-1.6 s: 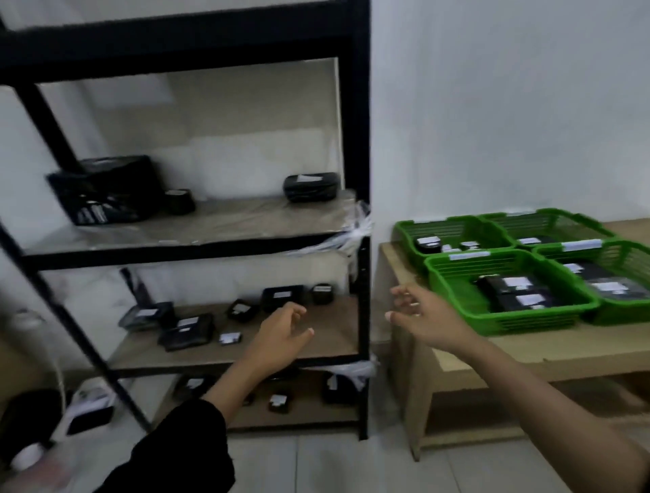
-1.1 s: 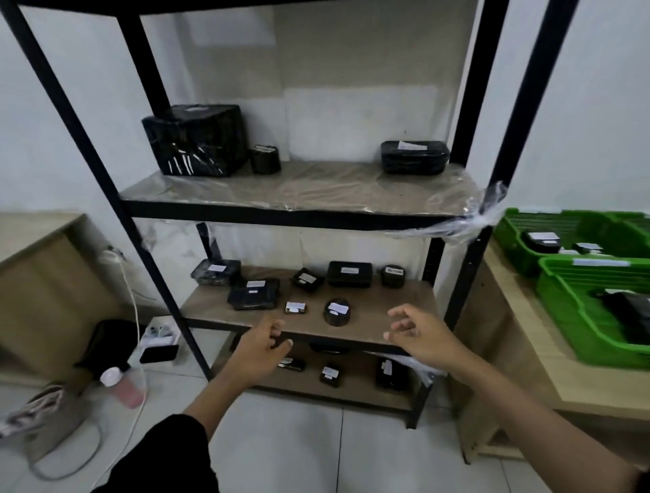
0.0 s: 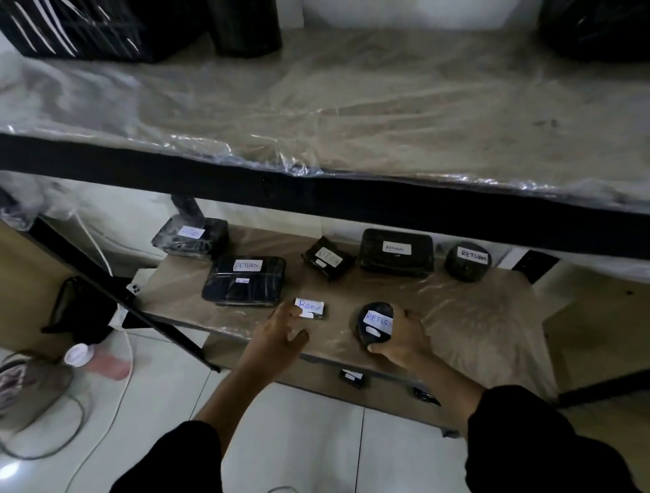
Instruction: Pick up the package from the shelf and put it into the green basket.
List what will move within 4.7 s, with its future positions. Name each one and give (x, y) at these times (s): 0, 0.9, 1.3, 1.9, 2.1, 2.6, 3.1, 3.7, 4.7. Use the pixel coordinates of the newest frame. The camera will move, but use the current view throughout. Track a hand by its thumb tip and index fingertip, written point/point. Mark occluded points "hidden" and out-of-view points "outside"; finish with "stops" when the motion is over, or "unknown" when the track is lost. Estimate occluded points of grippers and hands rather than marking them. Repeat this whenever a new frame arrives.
round black package with RETURN label: (377, 324) hidden hidden hidden hidden hidden outside outside outside
left hand: (307, 331)/(299, 309) outside unknown
right hand: (364, 346)/(389, 304) outside unknown

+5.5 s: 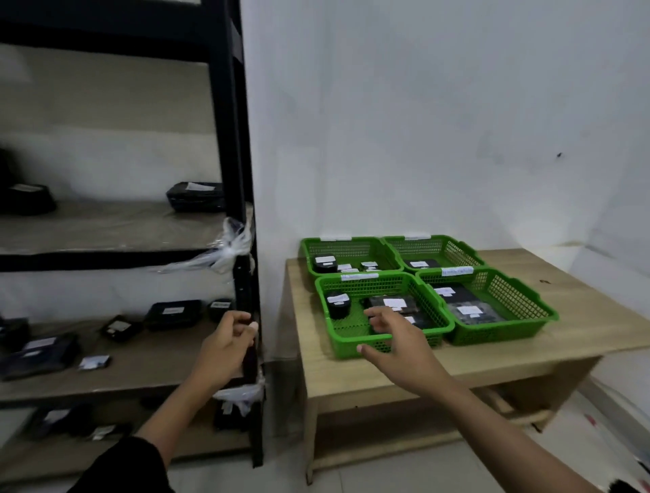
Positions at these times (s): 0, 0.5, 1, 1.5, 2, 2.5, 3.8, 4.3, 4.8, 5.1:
small rectangular black package with RETURN label: (120, 328) (120, 328) (120, 328) (120, 328) (120, 328) (110, 328) (134, 304) (327, 325) (374, 309) (374, 305)
left hand: (252, 323)/(252, 318) outside outside outside outside (6, 354)/(4, 352) (93, 291)/(102, 299) (234, 311)/(242, 316) (318, 291)/(321, 294) (335, 291)/(323, 289)
right hand: (357, 344)/(363, 311) (50, 395)/(75, 353) outside (35, 333)/(52, 319) (94, 331)/(108, 333) (109, 328)/(117, 329) (144, 302)/(141, 306) (339, 322)/(333, 326) (381, 303)/(382, 308) (380, 297)/(380, 302)

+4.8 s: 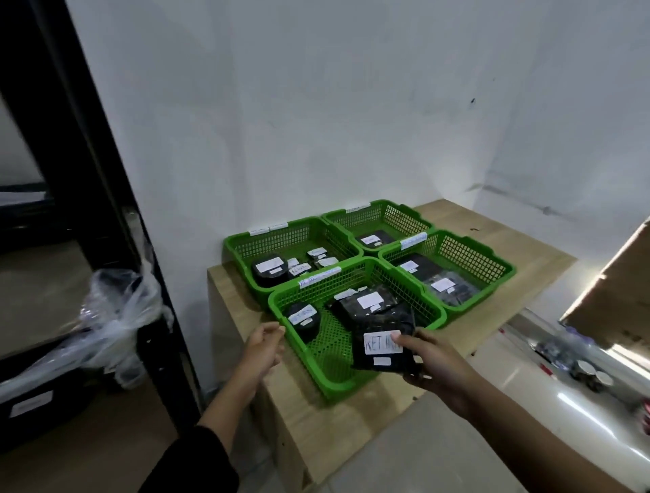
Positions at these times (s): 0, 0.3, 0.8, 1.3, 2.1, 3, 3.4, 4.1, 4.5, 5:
small rectangular black package with RETURN label: (384, 348) (365, 328) (329, 344) stops
left hand: (280, 326)/(283, 327) (298, 313)/(277, 312) (287, 319)/(275, 311) (287, 319)/(276, 310) (287, 322)/(275, 319) outside outside unknown
right hand: (392, 336)/(391, 339) (370, 315)/(368, 319) (331, 333)/(336, 320) (337, 359)/(334, 330) (346, 324)/(355, 282) outside outside outside outside outside

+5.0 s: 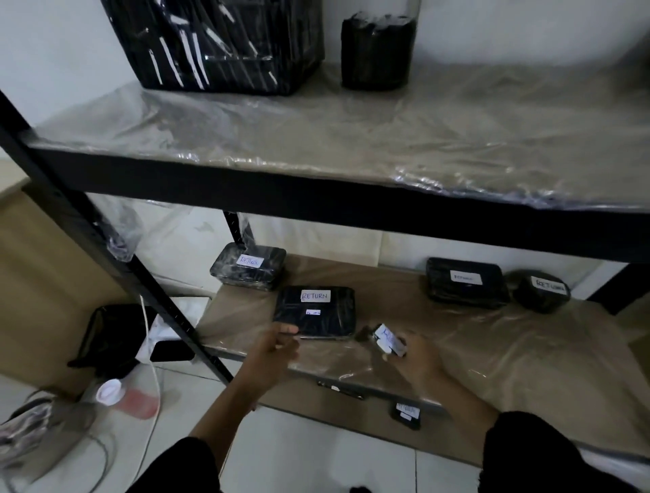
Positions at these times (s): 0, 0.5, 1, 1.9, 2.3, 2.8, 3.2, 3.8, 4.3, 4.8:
tiny black package with Retur label: (387, 341) (494, 401) hidden hidden hidden outside outside outside stops
left hand: (291, 344)/(297, 337) (315, 413)/(333, 407) unknown
right hand: (383, 354)/(392, 339) (490, 461)/(494, 362) unknown

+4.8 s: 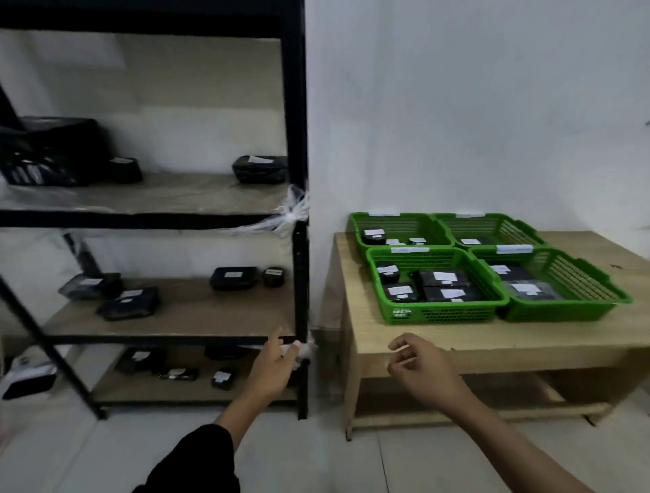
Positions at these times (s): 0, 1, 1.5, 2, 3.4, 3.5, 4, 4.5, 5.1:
large flat black package with RETURN label: (129, 303) (129, 303) (129, 303) (128, 299) (78, 276) (99, 276) (318, 273) (491, 305) (635, 267)
left hand: (297, 337)/(282, 324) outside outside (59, 292)/(60, 287) (43, 267)/(66, 272) (65, 266)/(83, 272) (249, 255)/(252, 261) (386, 268)/(390, 271) (500, 258)/(484, 255)
right hand: (386, 365)/(388, 353) (58, 385)/(73, 374) (100, 310)/(105, 308) (137, 294)/(147, 302) (61, 282)/(94, 288) (89, 284)/(119, 287) (338, 300)/(340, 299) (510, 342)/(517, 337) (630, 292)/(642, 292)

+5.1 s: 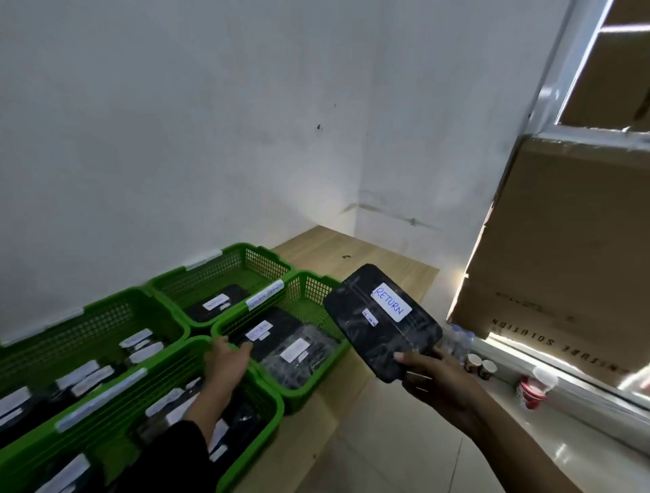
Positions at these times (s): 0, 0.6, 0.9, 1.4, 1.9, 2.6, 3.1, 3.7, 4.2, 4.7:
large flat black package with RETURN label: (382, 321) (342, 291) (321, 295) (320, 296) (315, 298) (319, 305) (319, 305) hidden hidden hidden
left hand: (248, 343)/(228, 341) (245, 355)/(218, 349) (243, 352)/(220, 345) (244, 349)/(221, 342) (243, 352)/(221, 345) (254, 350)/(215, 331) outside unknown
right hand: (394, 363)/(397, 342) (346, 295)/(350, 305) (322, 298)/(328, 302) (330, 307)/(333, 310) (332, 325)/(313, 305) (350, 318)/(336, 294) outside unknown

